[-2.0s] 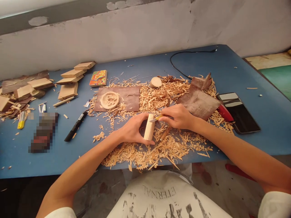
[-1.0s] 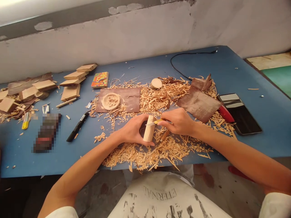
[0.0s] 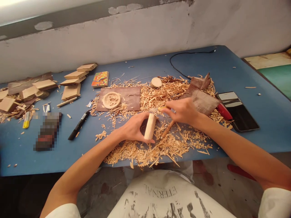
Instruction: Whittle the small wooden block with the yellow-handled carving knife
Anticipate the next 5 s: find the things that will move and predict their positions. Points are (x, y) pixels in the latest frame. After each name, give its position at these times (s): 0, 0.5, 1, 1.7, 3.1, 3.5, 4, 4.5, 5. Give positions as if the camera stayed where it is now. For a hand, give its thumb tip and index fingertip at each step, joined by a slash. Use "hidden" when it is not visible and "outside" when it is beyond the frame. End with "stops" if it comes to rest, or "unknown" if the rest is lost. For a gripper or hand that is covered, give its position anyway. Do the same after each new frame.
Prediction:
yellow-handled carving knife: (162, 109) (158, 118) (160, 118) (176, 95) (164, 110) (161, 113) (163, 118) stops
right hand: (163, 108)/(172, 109) (159, 119)/(166, 121) (158, 120)/(164, 119) (171, 99)/(177, 102) (164, 112)/(171, 112) (161, 115)/(172, 116) (161, 121)/(171, 120) (161, 122)/(156, 113) (161, 122)/(156, 113)

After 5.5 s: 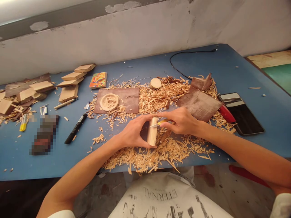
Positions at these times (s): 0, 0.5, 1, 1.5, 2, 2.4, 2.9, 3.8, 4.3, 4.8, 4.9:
yellow-handled carving knife: (162, 123) (162, 123) (162, 123) (162, 123) (164, 120) (164, 121) (165, 119) (175, 102) (162, 125) (164, 121) (164, 121)
right hand: (160, 126)/(155, 115) (161, 126)/(155, 116) (160, 126)/(163, 121) (160, 126)/(165, 122) (163, 124)/(168, 121) (162, 125)/(169, 122) (164, 123)/(172, 119) (172, 104)/(181, 107) (161, 130)/(170, 125) (162, 127)/(173, 122) (162, 126)/(172, 121)

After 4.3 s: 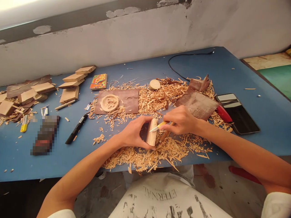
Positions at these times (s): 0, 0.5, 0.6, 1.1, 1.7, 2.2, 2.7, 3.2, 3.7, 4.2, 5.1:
yellow-handled carving knife: (161, 125) (163, 121) (163, 121) (173, 104) (160, 125) (164, 118) (166, 114) (162, 126) (161, 126) (164, 118) (174, 108)
right hand: (160, 130)/(169, 124) (161, 126)/(171, 122) (161, 126)/(171, 121) (171, 104)/(181, 106) (158, 128)/(167, 126) (162, 122)/(171, 118) (166, 116)/(175, 113) (161, 130)/(169, 125) (160, 129)/(169, 126) (163, 123)/(171, 119) (170, 113)/(179, 113)

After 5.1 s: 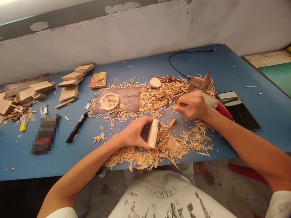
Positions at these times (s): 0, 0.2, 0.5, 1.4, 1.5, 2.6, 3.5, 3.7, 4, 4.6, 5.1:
yellow-handled carving knife: (175, 106) (165, 117) (163, 120) (175, 100) (175, 103) (171, 102) (165, 119) (167, 114) (171, 104) (165, 122) (168, 116)
right hand: (171, 111)/(180, 111) (164, 120)/(172, 118) (161, 123)/(170, 121) (172, 104)/(182, 105) (172, 106)/(181, 106) (169, 105)/(179, 106) (163, 125)/(172, 120) (166, 115)/(175, 113) (170, 106)/(180, 107) (163, 126)/(172, 121) (165, 121)/(174, 116)

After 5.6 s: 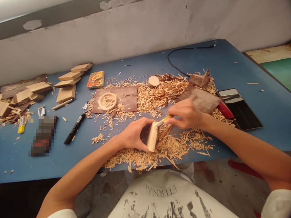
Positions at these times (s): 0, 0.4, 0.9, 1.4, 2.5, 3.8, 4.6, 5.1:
yellow-handled carving knife: (166, 119) (163, 123) (166, 110) (165, 122) (163, 120) (173, 99) (164, 125) (163, 121)
right hand: (164, 123)/(172, 119) (162, 128)/(170, 122) (166, 112)/(175, 110) (164, 126)/(171, 121) (162, 123)/(169, 120) (170, 103)/(180, 104) (162, 130)/(169, 123) (162, 127)/(170, 120)

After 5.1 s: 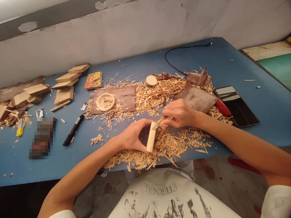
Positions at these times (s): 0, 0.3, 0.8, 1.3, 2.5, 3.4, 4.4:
small pale wooden block: (151, 137) (151, 136) (151, 135) (152, 138) (152, 139) (149, 131) (149, 131)
yellow-handled carving knife: (161, 120) (161, 119) (162, 118) (169, 107) (166, 106) (162, 116) (160, 119)
left hand: (154, 155)/(155, 126) (155, 155)/(155, 126) (155, 154)/(155, 125) (155, 156)/(157, 127) (154, 156)/(157, 127) (154, 147)/(152, 120) (153, 148)/(152, 121)
right hand: (160, 126)/(168, 119) (160, 125)/(169, 117) (161, 124)/(169, 117) (168, 111)/(176, 108) (165, 110)/(173, 108) (160, 120)/(169, 116) (159, 122)/(167, 120)

